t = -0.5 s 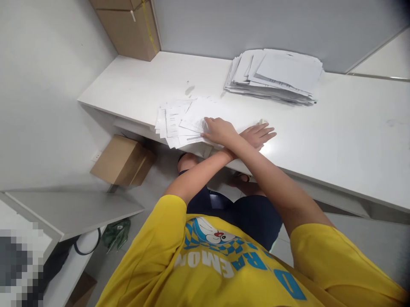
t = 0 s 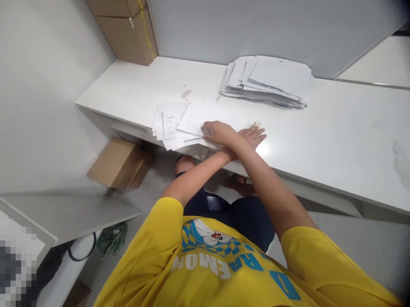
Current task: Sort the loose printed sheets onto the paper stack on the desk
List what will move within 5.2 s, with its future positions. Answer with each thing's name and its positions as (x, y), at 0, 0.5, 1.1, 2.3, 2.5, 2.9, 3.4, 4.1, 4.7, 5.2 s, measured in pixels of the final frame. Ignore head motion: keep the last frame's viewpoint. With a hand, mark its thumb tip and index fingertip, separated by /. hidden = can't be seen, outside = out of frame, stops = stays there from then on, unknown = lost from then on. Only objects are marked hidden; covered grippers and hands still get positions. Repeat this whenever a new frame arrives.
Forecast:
white sheets with a blank face: (196, 120) (209, 96) (204, 139) (260, 136) (261, 136) (280, 161) (258, 166) (273, 163) (283, 152) (281, 151)
left hand: (253, 144)/(264, 136) (252, 167)/(264, 159) (207, 154)/(205, 156) (234, 138)/(225, 129) (240, 142)/(229, 128) (240, 162)/(238, 142) (227, 158)/(225, 144) (239, 157)/(239, 146) (252, 140)/(268, 132) (257, 141)/(269, 134)
right hand: (204, 136)/(203, 133) (225, 117)/(219, 116) (211, 176)/(202, 176) (286, 154)/(279, 150) (280, 157)/(278, 153) (281, 177)/(279, 174) (289, 173)/(284, 168) (306, 168)/(302, 162) (315, 162)/(311, 155) (313, 161)/(308, 153)

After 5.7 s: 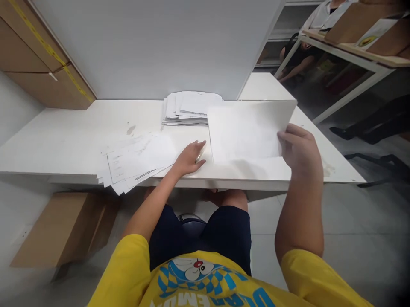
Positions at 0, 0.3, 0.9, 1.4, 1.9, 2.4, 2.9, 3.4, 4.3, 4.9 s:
white sheets with a blank face: (249, 130) (207, 101) (203, 105) stops
sheets with short printed paragraphs: hidden hidden (147, 156) (150, 153) (142, 156) (186, 157) (237, 157) (239, 153) (244, 160) (214, 186)
right hand: (275, 134)/(274, 126) (224, 107)/(226, 103) (164, 151)/(160, 136) (157, 172)/(160, 165) (148, 175)/(151, 170) unknown

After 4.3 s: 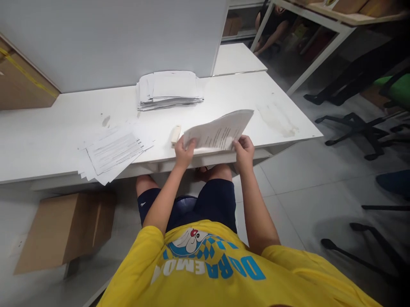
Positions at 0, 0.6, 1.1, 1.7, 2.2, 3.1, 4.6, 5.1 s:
sheets with short printed paragraphs: (217, 134) (195, 163) (203, 167) (204, 161) (203, 160) (205, 156) (209, 155) (199, 160)
left hand: (194, 138)/(193, 138) (157, 146)/(161, 142) (173, 150)/(177, 138) (176, 151)/(178, 139) (177, 151)/(179, 139) (178, 153)/(179, 139) (176, 149)/(181, 141) (173, 148)/(181, 140)
right hand: (234, 142)/(235, 140) (220, 169)/(221, 165) (229, 174)/(231, 169) (231, 164)/(232, 159) (230, 164)/(232, 159) (232, 157)/(233, 154) (225, 162)/(226, 159) (217, 163)/(215, 161)

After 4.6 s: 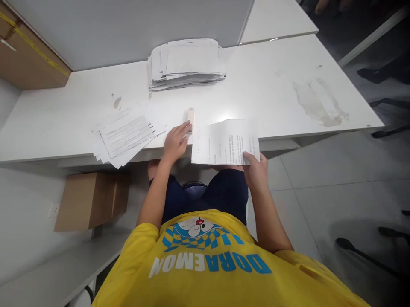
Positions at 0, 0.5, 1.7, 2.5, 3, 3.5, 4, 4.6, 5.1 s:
sheets with short printed paragraphs: (225, 142) (213, 148) (217, 133) (207, 35) (184, 60) stops
printed sheets with a round logo: (126, 133) (126, 133) (126, 133) (126, 133) (126, 133) (126, 137) (130, 141) (183, 149) (184, 146)
small cream stapler: (190, 119) (190, 121) (186, 117) (185, 125) (184, 126) (187, 120) stops
left hand: (188, 135)/(194, 125) (184, 134)/(193, 125) (183, 141)/(193, 129) (193, 133)/(188, 114) (194, 133)/(189, 115) (162, 139)/(151, 124) (146, 155)/(149, 157) (138, 152)/(135, 142) (146, 154)/(149, 155)
right hand: (243, 152)/(244, 149) (233, 152)/(231, 150) (234, 140)/(235, 139) (221, 57)/(223, 43) (224, 71)/(235, 63) (219, 133)/(222, 125) (207, 162)/(202, 163) (202, 153)/(202, 154) (203, 149)/(202, 149)

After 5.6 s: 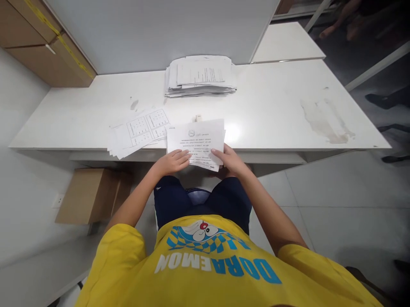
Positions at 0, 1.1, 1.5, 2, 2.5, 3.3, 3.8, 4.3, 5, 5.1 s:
printed sheets with a round logo: (196, 145) (253, 123) (218, 154) (220, 151) (226, 151) (232, 141) (231, 142) (242, 62) (201, 77) (208, 74)
left hand: (185, 163)/(188, 166) (217, 131)/(217, 129) (189, 153)/(190, 151) (188, 148)/(185, 137) (196, 148)/(199, 143) (206, 137)/(211, 128) (207, 136)/(211, 132) (211, 129)/(211, 120) (215, 133)/(215, 129) (214, 134)/(214, 127)
right hand: (213, 147)/(208, 145) (264, 130)/(263, 124) (241, 155)/(241, 149) (240, 145)/(241, 141) (245, 147)/(248, 143) (251, 139)/(253, 136) (251, 142)/(251, 139) (260, 72)/(261, 64) (203, 90)/(205, 72) (178, 111)/(174, 95)

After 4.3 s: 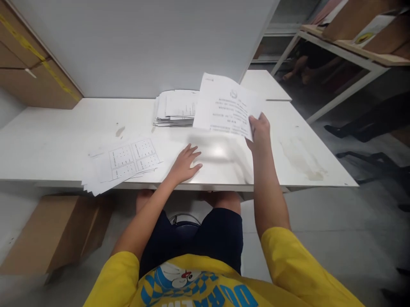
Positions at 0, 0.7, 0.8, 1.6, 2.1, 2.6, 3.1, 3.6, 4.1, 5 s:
printed sheets with a round logo: (227, 106) (190, 113) (197, 109) stops
sheets printed with tables and text: (128, 159) (128, 159) (128, 159) (148, 161) (149, 147) (224, 184) (232, 178) (263, 164) (256, 158) (244, 165)
left hand: (201, 164)/(200, 153) (205, 168)/(204, 161) (204, 168)/(204, 160) (199, 166)/(203, 156) (210, 182)/(209, 163) (186, 197)/(184, 182) (199, 177)/(197, 171) (227, 167)/(226, 158) (232, 157)/(225, 150) (210, 163)/(206, 158)
right hand: (244, 116)/(244, 108) (193, 124)/(194, 108) (168, 143)/(164, 128) (139, 176)/(143, 161) (168, 156)/(162, 141) (222, 191)/(231, 178) (260, 191)/(260, 177) (272, 170)/(274, 160) (273, 163)/(277, 154) (263, 179)/(264, 169)

